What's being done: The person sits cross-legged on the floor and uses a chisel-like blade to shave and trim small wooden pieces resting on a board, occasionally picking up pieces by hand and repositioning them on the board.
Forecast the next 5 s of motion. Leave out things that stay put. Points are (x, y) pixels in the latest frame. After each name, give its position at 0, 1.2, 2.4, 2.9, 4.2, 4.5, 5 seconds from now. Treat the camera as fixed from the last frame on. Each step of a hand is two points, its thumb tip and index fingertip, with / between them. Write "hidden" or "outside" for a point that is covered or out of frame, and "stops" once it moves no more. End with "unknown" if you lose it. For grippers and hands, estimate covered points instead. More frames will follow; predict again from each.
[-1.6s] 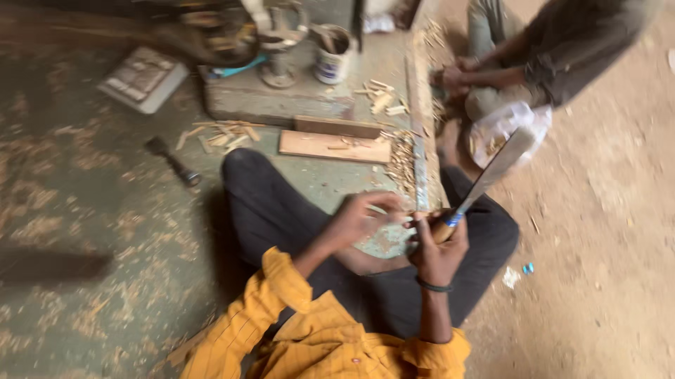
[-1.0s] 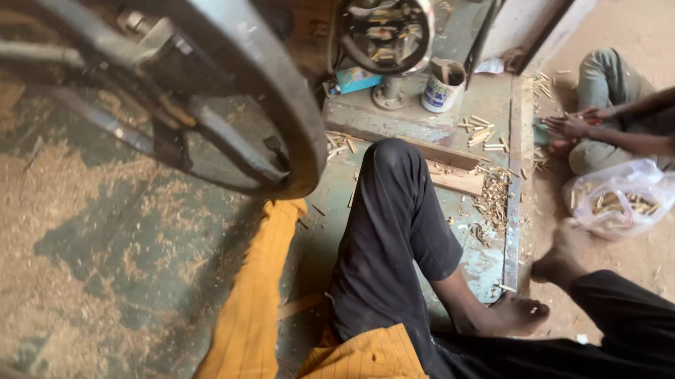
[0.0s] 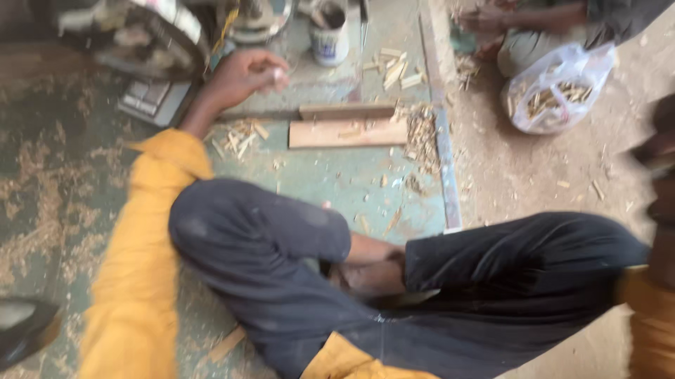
metal scraper blade with blue collar: hidden (498, 98) (464, 132) (451, 133) (444, 137) stops
left hand: (277, 71)/(285, 66) (412, 51)/(408, 42) (349, 156)/(336, 124) (344, 156)/(333, 133) (340, 151)/(354, 143) (339, 149)/(353, 145) (347, 150)/(354, 143)
right hand: (519, 129)/(515, 142) (480, 111)/(470, 124) (445, 154)/(441, 158) (434, 156)/(431, 162) (429, 159)/(428, 167) stops

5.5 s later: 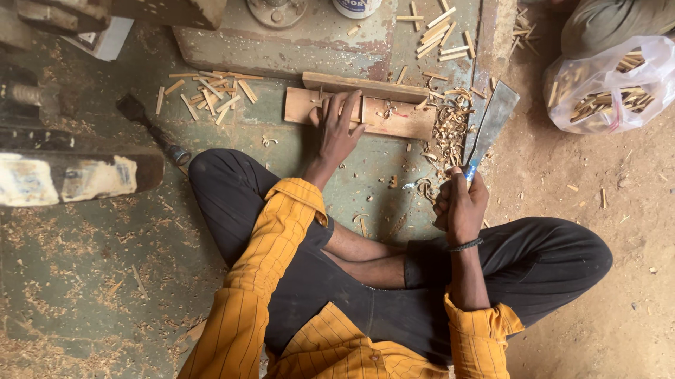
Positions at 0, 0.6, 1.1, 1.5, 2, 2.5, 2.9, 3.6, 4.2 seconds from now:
metal scraper blade with blue collar: (480, 145) (470, 146) (370, 164) (364, 166) (361, 156) (359, 141) (380, 160) (402, 174) (390, 172)
left hand: (370, 127)/(359, 88) (366, 122)/(355, 94) (348, 145)/(353, 119) (353, 170)/(367, 147) (347, 153)/(366, 133) (345, 137)/(367, 117) (347, 145)/(348, 124) (363, 127)/(365, 117) (366, 129)/(365, 110)
right hand: (458, 169)/(450, 176) (444, 173)/(446, 170) (368, 200)/(380, 169) (360, 201)/(369, 171) (357, 189)/(365, 161) (356, 170)/(367, 144) (375, 197)/(391, 167) (392, 210)/(410, 182) (383, 207)/(398, 178)

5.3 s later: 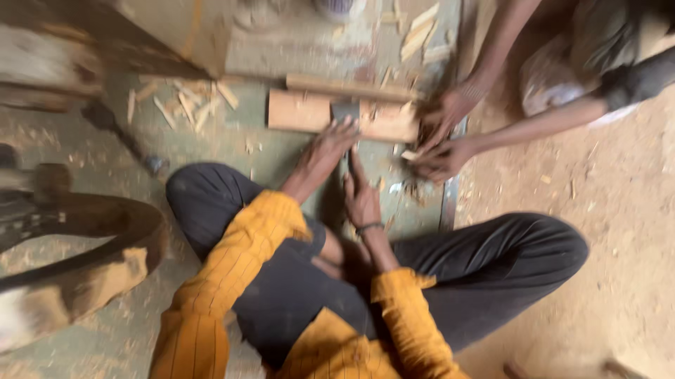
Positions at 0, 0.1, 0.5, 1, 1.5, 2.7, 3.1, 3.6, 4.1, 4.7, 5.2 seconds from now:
metal scraper blade with blue collar: (348, 144) (347, 144) (345, 163) (349, 160) (350, 141) (324, 194) (382, 175) (406, 175) (415, 176) (405, 176) (376, 174)
left hand: (342, 144)/(362, 131) (341, 144)/(361, 131) (336, 172)/(354, 153) (337, 166)/(359, 146) (335, 146)/(358, 127) (358, 294)/(366, 282) (329, 149)/(324, 140) (328, 134)/(326, 125) (345, 132)/(342, 117) (352, 128)/(351, 110) (331, 125)/(334, 112)
right hand: (346, 172)/(357, 143) (346, 175)/(356, 147) (342, 199)/(352, 168) (346, 194)/(356, 165) (344, 177)/(356, 149) (348, 219)/(358, 207) (383, 209)/(382, 208) (399, 205)/(391, 207) (405, 205)/(397, 205) (396, 206)/(390, 206) (376, 206)/(368, 200)

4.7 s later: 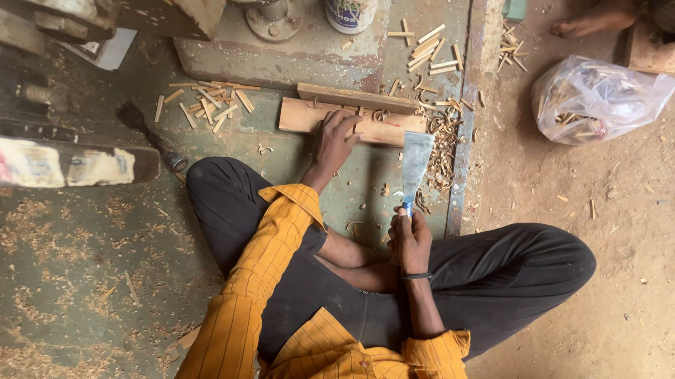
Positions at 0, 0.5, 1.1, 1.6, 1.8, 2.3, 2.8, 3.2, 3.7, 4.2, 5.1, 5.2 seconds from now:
metal scraper blade with blue collar: (411, 181) (383, 178) (387, 183) (391, 182) (395, 182) (394, 182) (397, 181) (370, 184) (354, 175) (358, 153) (378, 181) (373, 181)
small wooden stick: (358, 119) (358, 120) (358, 120) (345, 128) (351, 117) (349, 115) (358, 115) (359, 120) stops
small wooden stick: hidden hidden hidden (333, 123) (336, 114) (349, 177) stops
left hand: (362, 134)/(361, 116) (341, 131)/(344, 118) (350, 117)/(347, 111) (337, 127)/(330, 119) (338, 118)/(332, 109) (356, 129)/(347, 129) (357, 120)/(356, 115) (339, 148)/(348, 136) (346, 185)/(365, 167) (349, 156)/(373, 142) (358, 138)/(357, 120) (350, 140)/(357, 124)
right hand: (402, 211)/(396, 211) (381, 209)/(375, 204) (385, 210)/(377, 210) (387, 209)/(378, 209) (390, 211)/(381, 209) (390, 211)/(380, 208) (393, 213)/(382, 207) (367, 220)/(383, 191) (350, 208)/(362, 179) (353, 182)/(366, 154) (373, 215)/(387, 186) (368, 213)/(381, 185)

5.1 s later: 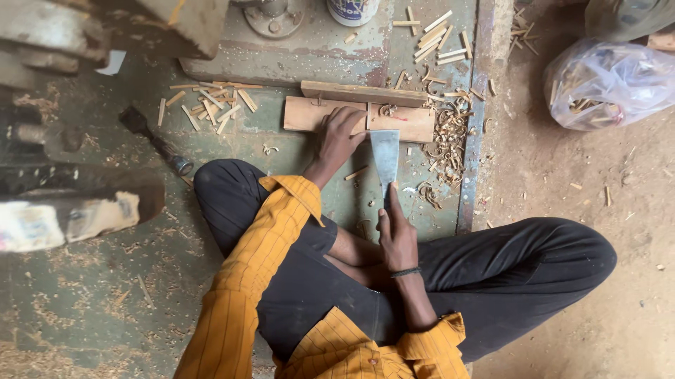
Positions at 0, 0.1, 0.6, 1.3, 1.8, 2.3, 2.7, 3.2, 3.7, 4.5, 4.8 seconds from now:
metal scraper blade with blue collar: (387, 176) (381, 176) (366, 172) (367, 169) (369, 148) (366, 145) (462, 181) (443, 178) (433, 176) stops
left hand: (364, 132)/(363, 114) (357, 134)/(363, 118) (361, 180)/(379, 161) (360, 172)/(379, 154) (361, 150)/(382, 134) (349, 138)/(376, 121) (364, 125)/(362, 115) (364, 115)/(362, 111) (365, 117)/(359, 110) (359, 118)/(355, 105) (369, 117)/(368, 105)
right hand: (383, 211)/(396, 181) (378, 209)/(390, 180) (367, 207)/(375, 181) (367, 203)/(376, 176) (365, 179)/(374, 151) (355, 161)/(375, 130) (442, 210)/(434, 199) (428, 210)/(422, 198) (418, 208)/(413, 198) stops

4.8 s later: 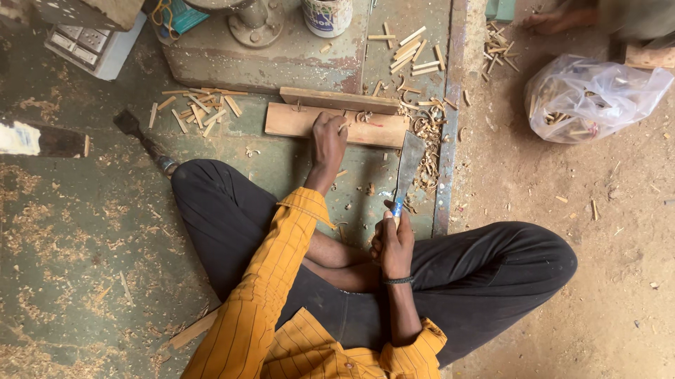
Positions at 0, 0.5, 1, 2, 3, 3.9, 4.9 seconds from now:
metal scraper blade with blue collar: (403, 182) (385, 185) (351, 172) (354, 155) (346, 154) (431, 196) (413, 223)
small wooden stick: (344, 125) (347, 119) (348, 119) hidden hidden (369, 136) (346, 183)
left hand: (348, 124)/(346, 113) (348, 127)/(345, 107) (341, 187)/(354, 166) (331, 154)/(338, 134) (338, 159)/(349, 142) (362, 138)/(364, 130) (339, 182)/(340, 181)
right hand: (388, 214)/(385, 204) (374, 215)/(381, 205) (347, 201)/(357, 174) (348, 185)/(362, 160) (341, 184)/(353, 156) (415, 219)/(405, 218) (390, 254)/(390, 258)

